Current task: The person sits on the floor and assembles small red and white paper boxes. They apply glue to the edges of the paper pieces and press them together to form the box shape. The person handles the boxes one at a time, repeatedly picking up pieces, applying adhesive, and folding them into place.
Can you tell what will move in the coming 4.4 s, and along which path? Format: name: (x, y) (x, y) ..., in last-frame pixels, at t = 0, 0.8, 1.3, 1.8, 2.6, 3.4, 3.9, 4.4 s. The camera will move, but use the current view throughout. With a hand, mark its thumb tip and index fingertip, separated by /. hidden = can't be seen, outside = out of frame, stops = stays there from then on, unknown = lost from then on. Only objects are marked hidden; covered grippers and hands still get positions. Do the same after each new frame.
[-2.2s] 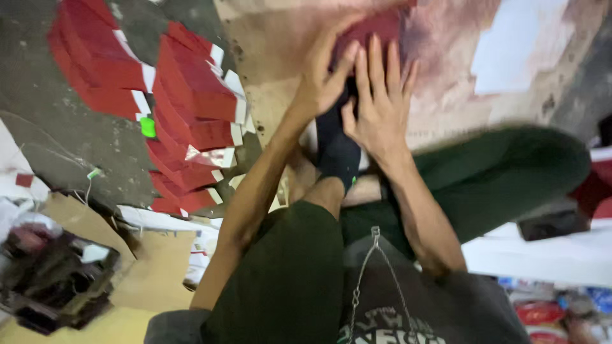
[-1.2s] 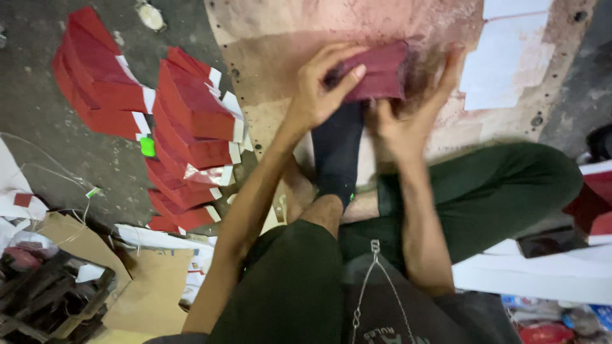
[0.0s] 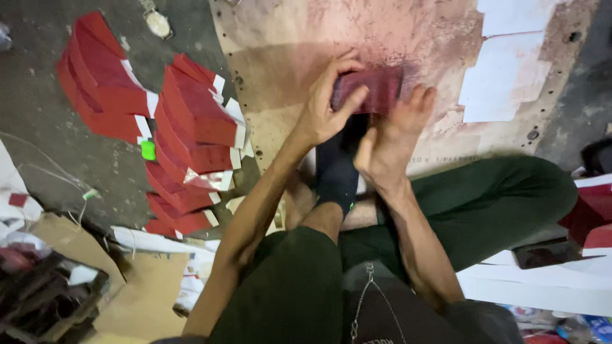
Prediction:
stack of red and white paper box blanks: (369, 90) (360, 74) (363, 80) (369, 91) (372, 68) (387, 95) (363, 106) (372, 94)
left hand: (360, 82)/(357, 60) (365, 77)/(366, 58) (361, 75)/(363, 68) (361, 103)/(366, 77) (362, 86)/(366, 58) (371, 93)/(379, 77) (370, 94)/(377, 76) (377, 87)/(381, 63)
right hand: (374, 111)/(402, 74) (373, 98)/(383, 57) (376, 108)/(382, 72) (378, 102)/(391, 66) (395, 85)/(411, 47) (382, 87)/(399, 62) (388, 92)/(394, 68) (404, 73)/(405, 44)

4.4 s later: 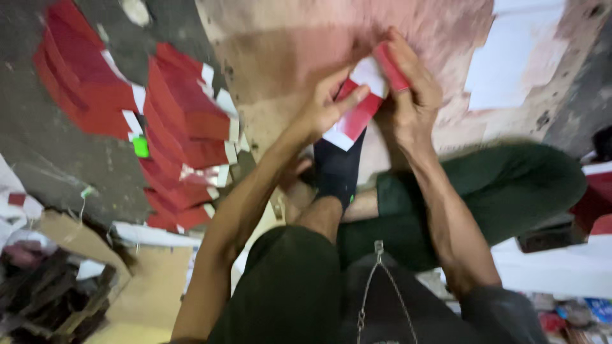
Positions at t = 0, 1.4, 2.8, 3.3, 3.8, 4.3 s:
stack of red and white paper box blanks: (363, 94) outside outside outside outside outside
round dark pounding weight: hidden outside outside outside outside (568, 15)
left hand: (369, 85)/(373, 59) outside outside (436, 4)/outside (427, 3)/outside (444, 12)/outside
right hand: (395, 71)/(395, 39) (421, 2)/outside outside outside outside outside

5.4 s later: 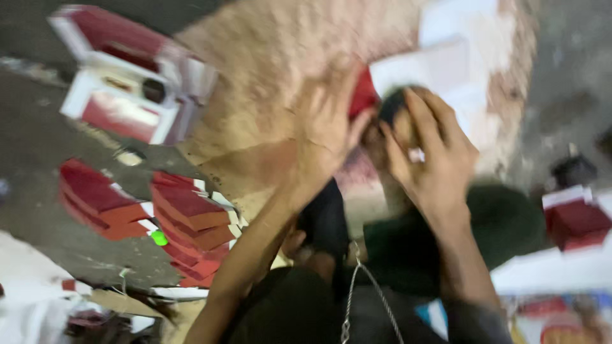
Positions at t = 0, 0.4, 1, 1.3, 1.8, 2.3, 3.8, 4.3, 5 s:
stack of red and white paper box blanks: (402, 73) (394, 92) (399, 87) (394, 84) (367, 93) (410, 106) (427, 89) (360, 180) (321, 187)
round dark pounding weight: (404, 117) (477, 63) (478, 94) (475, 78) (408, 87) hidden outside stops
left hand: (370, 115)/(354, 61) (374, 119)/(349, 72) (374, 110)/(350, 62) (375, 108)/(352, 61) (376, 113)/(344, 61) (375, 134)/(366, 125) (388, 84)/(397, 59) (365, 202)/(349, 165) (317, 201)/(316, 181)
right hand: (392, 113)/(420, 78) (442, 92)/(468, 57) (450, 104)/(476, 74) (472, 82)/(522, 42) (405, 96)/(440, 64) (577, 51)/outside (528, 118)/(524, 109) (405, 176)/(407, 162) (331, 204)/(338, 204)

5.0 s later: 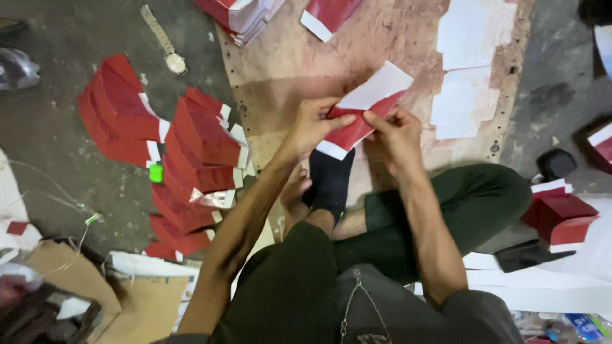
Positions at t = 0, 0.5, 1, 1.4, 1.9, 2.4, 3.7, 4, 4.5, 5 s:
stack of red and white paper box blanks: (363, 109) (351, 107) (360, 113) (355, 110) (354, 110) (348, 110) (349, 107) (351, 114) (346, 119) (349, 106)
left hand: (355, 123)/(357, 106) (335, 115)/(347, 95) (336, 134)/(352, 107) (348, 140)/(350, 108) stops
right hand: (369, 126)/(375, 128) (395, 116)/(396, 121) (389, 102)/(396, 92) (378, 101)/(389, 86) (377, 100)/(383, 91) (378, 103)/(387, 91) (367, 101)/(379, 90) (372, 101)/(380, 93) (369, 104)/(379, 91) (369, 100)/(377, 89)

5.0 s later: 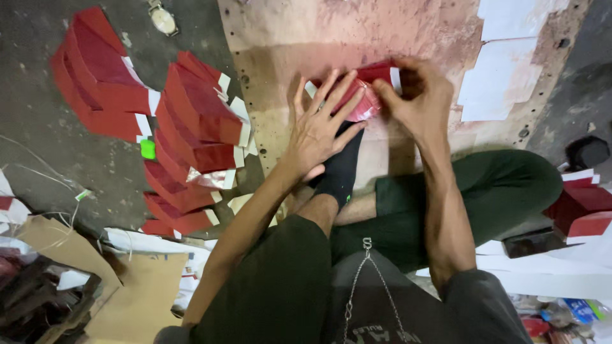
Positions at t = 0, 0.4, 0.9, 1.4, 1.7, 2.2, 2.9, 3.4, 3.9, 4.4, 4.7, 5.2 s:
stack of red and white paper box blanks: (361, 92) (357, 98) (357, 88) (357, 91) (355, 94) (349, 95) (353, 85) (352, 94) (352, 99) (345, 100) (343, 93) (346, 88)
left hand: (360, 133)/(360, 93) (363, 132)/(361, 92) (357, 131)/(355, 92) (357, 129)/(352, 89) (354, 128)/(350, 89) (348, 123)/(344, 87) (345, 126)/(343, 89) (346, 128)/(341, 91) stops
right hand: (386, 86)/(396, 72) (380, 86)/(393, 72) (377, 85)/(393, 71) (381, 79)/(392, 67) (374, 77)/(386, 65) (381, 80)/(387, 68) (378, 80)/(388, 71) (372, 82)/(383, 70) (374, 84)/(381, 74) (361, 87)/(373, 71) stops

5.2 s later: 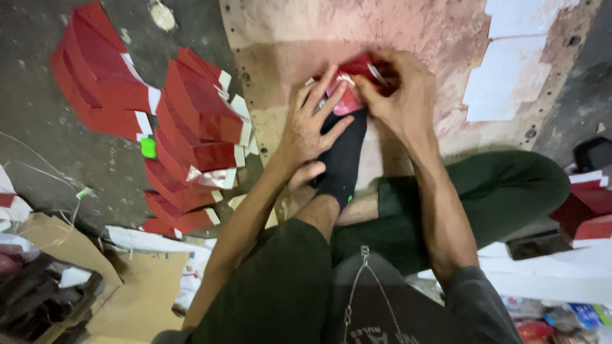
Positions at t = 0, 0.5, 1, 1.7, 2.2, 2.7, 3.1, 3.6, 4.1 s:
stack of red and white paper box blanks: (350, 85) (346, 89) (346, 89) (346, 92) (344, 91) (347, 93) (339, 90) (342, 83) (342, 84)
left hand: (349, 125)/(342, 88) (347, 125)/(338, 86) (347, 124)/(334, 82) (346, 126)/(333, 86) (344, 125)/(332, 88) (344, 125)/(333, 89) (341, 124)/(332, 92) (338, 120)/(328, 91) (334, 116)/(328, 93)
right hand: (367, 83)/(377, 66) (364, 79)/(375, 61) (369, 72)/(373, 58) (363, 79)/(370, 63) (361, 80)/(366, 66) (359, 80)/(370, 56) (354, 76)/(367, 50) (352, 79)/(364, 56) (346, 83)/(362, 55)

